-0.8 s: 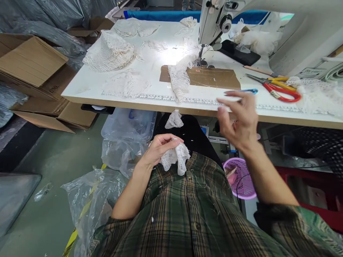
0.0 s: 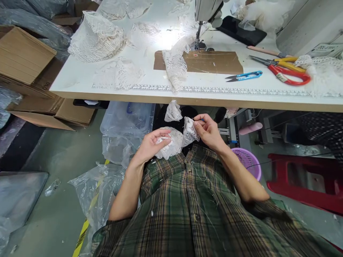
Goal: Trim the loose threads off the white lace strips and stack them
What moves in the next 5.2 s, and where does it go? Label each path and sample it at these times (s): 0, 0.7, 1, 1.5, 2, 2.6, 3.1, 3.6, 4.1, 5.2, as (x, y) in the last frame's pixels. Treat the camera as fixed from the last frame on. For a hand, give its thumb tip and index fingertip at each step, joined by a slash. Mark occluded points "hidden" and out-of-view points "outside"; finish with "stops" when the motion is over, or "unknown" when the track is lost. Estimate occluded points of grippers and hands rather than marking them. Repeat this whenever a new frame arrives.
white lace strip: (189, 133) (175, 143) (175, 144) (174, 146) (172, 145) (171, 144) (171, 145) (170, 144) (170, 143) (119, 92)
left hand: (173, 142)/(171, 133) (176, 145)/(175, 132) (175, 143)/(175, 142) (175, 148)/(173, 140) (173, 146)/(172, 146) (174, 144)/(165, 131) (172, 144)/(163, 127) (170, 140)/(161, 125) (168, 138)/(162, 126) (100, 73)/(94, 62)
right hand: (193, 122)/(194, 121) (180, 142)/(182, 145) (184, 146)/(184, 147) (181, 149)/(180, 149) (179, 150)/(179, 150) (178, 145)/(182, 146) (179, 146)/(182, 144) (176, 141)/(177, 135) (176, 138)/(175, 133) (137, 82)/(132, 77)

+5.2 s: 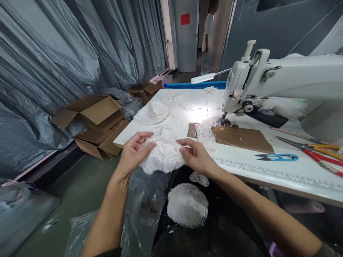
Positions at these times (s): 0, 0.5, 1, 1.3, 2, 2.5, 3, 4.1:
blue thread snips: (278, 158) (278, 158) (278, 158) (272, 157) (216, 184) outside (217, 242) (194, 220)
white lace strip: (163, 155) (166, 137) stops
white lace strip: (199, 178) (199, 178) (199, 178) (202, 176) (201, 192) outside (193, 245) (186, 250)
white lace strip: (206, 137) (206, 137) (206, 137) (206, 137) (206, 137) (202, 185) (202, 164) (202, 164)
left hand: (157, 145)/(155, 136) (157, 126)/(153, 120) (187, 176)/(188, 173) (196, 174)/(197, 173) (199, 192)/(194, 191) (199, 237)/(206, 234) (197, 237)/(197, 224) (196, 228)/(192, 233)
right hand: (178, 150)/(175, 144) (188, 138)/(185, 129) unknown

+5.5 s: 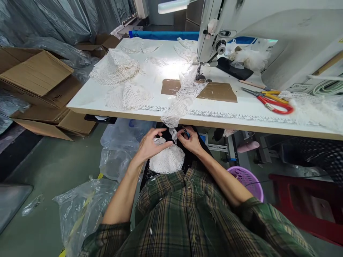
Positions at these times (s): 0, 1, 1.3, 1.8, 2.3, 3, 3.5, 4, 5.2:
blue thread snips: (186, 133) (188, 145) (181, 138) (174, 138) (185, 142) (201, 136) (187, 147) (187, 152) (188, 151)
white lace strip: (171, 137) (172, 151) (171, 153) (170, 154) (171, 157) (189, 142) (174, 157) (175, 162) (171, 160)
left hand: (171, 144)/(167, 133) (175, 143)/(174, 141) (173, 142)/(172, 143) (170, 141)/(170, 143) (174, 143)/(173, 146) (170, 153)/(168, 146) (178, 158)/(176, 160) (179, 157)/(175, 157) (173, 155)/(165, 135)
right hand: (178, 134)/(178, 136) (179, 148)/(181, 151) (183, 137)/(178, 144) (176, 136)/(175, 145) (175, 145)/(175, 147) (191, 138)/(191, 139) (177, 151)/(177, 152) (179, 157)/(178, 156) (177, 153)/(179, 151)

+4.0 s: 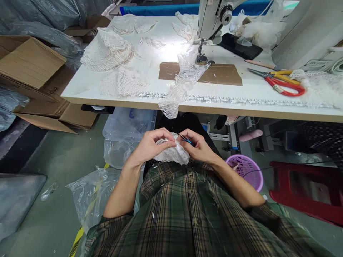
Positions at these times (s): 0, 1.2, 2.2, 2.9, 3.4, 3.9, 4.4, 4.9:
blue thread snips: (187, 140) (188, 138) (192, 133) (195, 135) (193, 135) (194, 137) (191, 138) (185, 141)
left hand: (178, 145)/(174, 144) (173, 143)/(164, 123) (171, 138)/(174, 132) (177, 140)/(175, 141) (177, 139)/(170, 135) (176, 143)/(175, 142) (174, 139)/(169, 135) (171, 141)/(170, 129)
right hand: (178, 145)/(177, 143) (177, 141)/(179, 139) (182, 135)/(182, 135) (183, 136)/(186, 139) (182, 137)/(182, 138) (183, 138)/(182, 139) (181, 140)/(181, 141) (177, 142)/(178, 144)

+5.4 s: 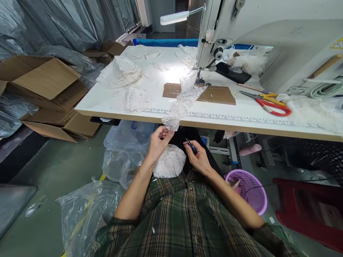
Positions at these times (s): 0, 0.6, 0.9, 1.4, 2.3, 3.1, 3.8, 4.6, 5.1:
blue thread snips: (192, 147) (183, 170) (187, 185) (188, 185) (174, 156) (176, 156) (187, 136) (190, 148) (181, 153)
white lace strip: (173, 119) (166, 157) (172, 168) (173, 166) (169, 159) (171, 154) (171, 145) (172, 152) (168, 165)
white lace strip: (191, 95) (186, 119) (188, 110) stops
left hand: (175, 132)/(172, 134) (156, 139)/(160, 138) (169, 154)/(178, 153) (176, 162)/(177, 164) (172, 161)/(173, 161) (172, 159)/(174, 161) (168, 147)/(168, 148) (182, 143)/(182, 144) (174, 159)/(174, 161)
right hand: (186, 147)/(183, 146) (171, 169)/(170, 173) (177, 191)/(174, 194) (177, 190)/(174, 194) (173, 153)/(173, 163) (177, 153)/(175, 163) (179, 136)/(181, 137) (181, 149)/(180, 151) (182, 155)/(180, 164)

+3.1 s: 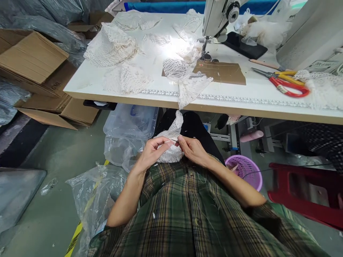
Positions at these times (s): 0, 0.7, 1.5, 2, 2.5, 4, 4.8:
blue thread snips: (176, 141) (189, 121) (192, 133) (182, 137) (175, 136) (254, 81) (254, 81)
white lace strip: (171, 139) (172, 130) (173, 137) (168, 150) (166, 154) (198, 137) (175, 147)
left hand: (173, 144)/(174, 146) (168, 132)/(168, 134) (183, 127)/(183, 128) (175, 144)/(174, 146) (173, 146)/(174, 146) (172, 140)/(174, 138) (178, 149)/(174, 148)
right hand: (177, 138)/(175, 148) (180, 121)/(182, 122) (182, 134)/(181, 136) (183, 140)/(180, 150) (174, 138)/(173, 146) (204, 130)/(201, 130) (177, 151)/(176, 150)

